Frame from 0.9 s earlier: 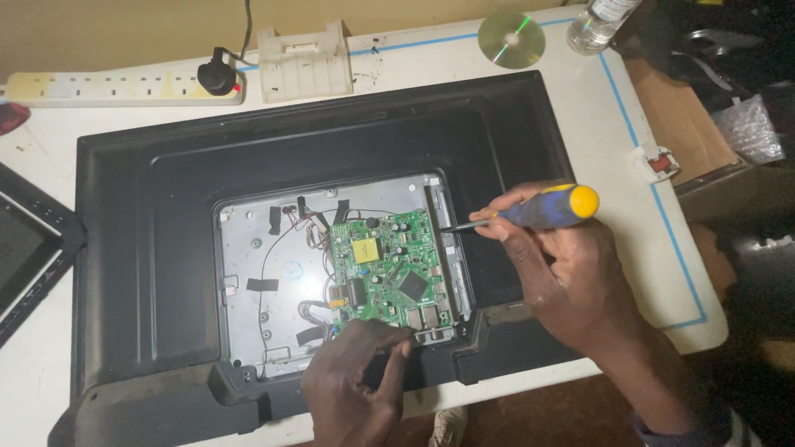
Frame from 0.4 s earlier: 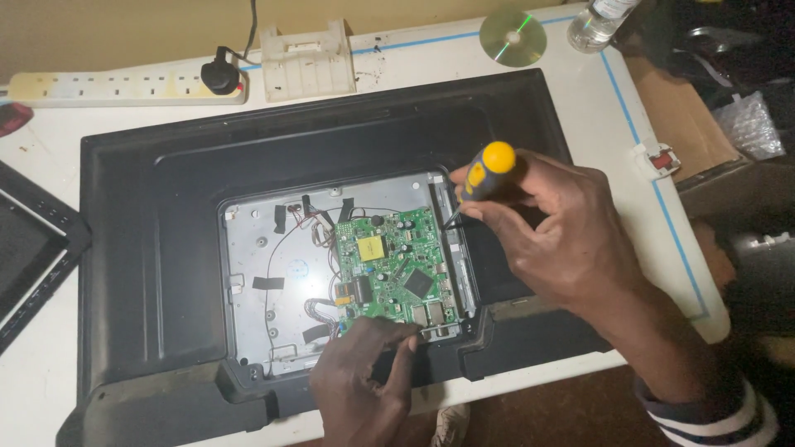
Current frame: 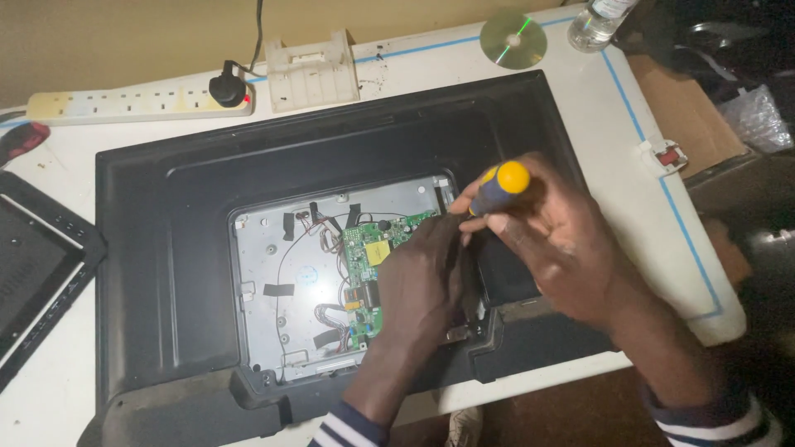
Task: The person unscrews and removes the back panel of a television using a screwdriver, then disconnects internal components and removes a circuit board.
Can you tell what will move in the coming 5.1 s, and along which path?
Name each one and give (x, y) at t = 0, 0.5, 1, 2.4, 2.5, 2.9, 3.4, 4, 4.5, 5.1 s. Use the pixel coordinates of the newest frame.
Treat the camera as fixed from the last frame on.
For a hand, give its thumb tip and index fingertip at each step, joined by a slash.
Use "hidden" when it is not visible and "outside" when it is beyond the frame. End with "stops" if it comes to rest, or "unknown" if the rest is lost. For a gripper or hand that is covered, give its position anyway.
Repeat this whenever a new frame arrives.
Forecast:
blue and yellow screwdriver: (486, 201) (486, 185) (503, 185) (545, 181) (566, 180) (613, 207) (499, 264) (554, 273) (529, 216) (493, 249)
green circuit board: (388, 273) (388, 273) (388, 273) (388, 273) (388, 273) (388, 273) (388, 273) (388, 273) (388, 273) (382, 292)
narrow dark bracket strip: (441, 202) (441, 202) (441, 202) (441, 202) (441, 202) (441, 202) (440, 264) (458, 261) (535, 202) (521, 204)
left hand: (454, 245)/(462, 218) (457, 250)/(451, 212) (456, 236)/(450, 223) (454, 246)/(451, 231) (455, 248)/(452, 229) (453, 240)/(453, 238) (338, 280)/(350, 273) (380, 301)/(386, 296) (316, 314)/(325, 314) (352, 312)/(357, 305)
right hand: (491, 220)/(479, 194) (466, 215)/(453, 203) (454, 221)/(452, 203) (478, 213)/(480, 203) (490, 210)/(493, 200) (534, 215)/(537, 202) (452, 325)/(481, 316) (502, 313)/(512, 326) (516, 257)/(520, 264) (460, 301)/(480, 309)

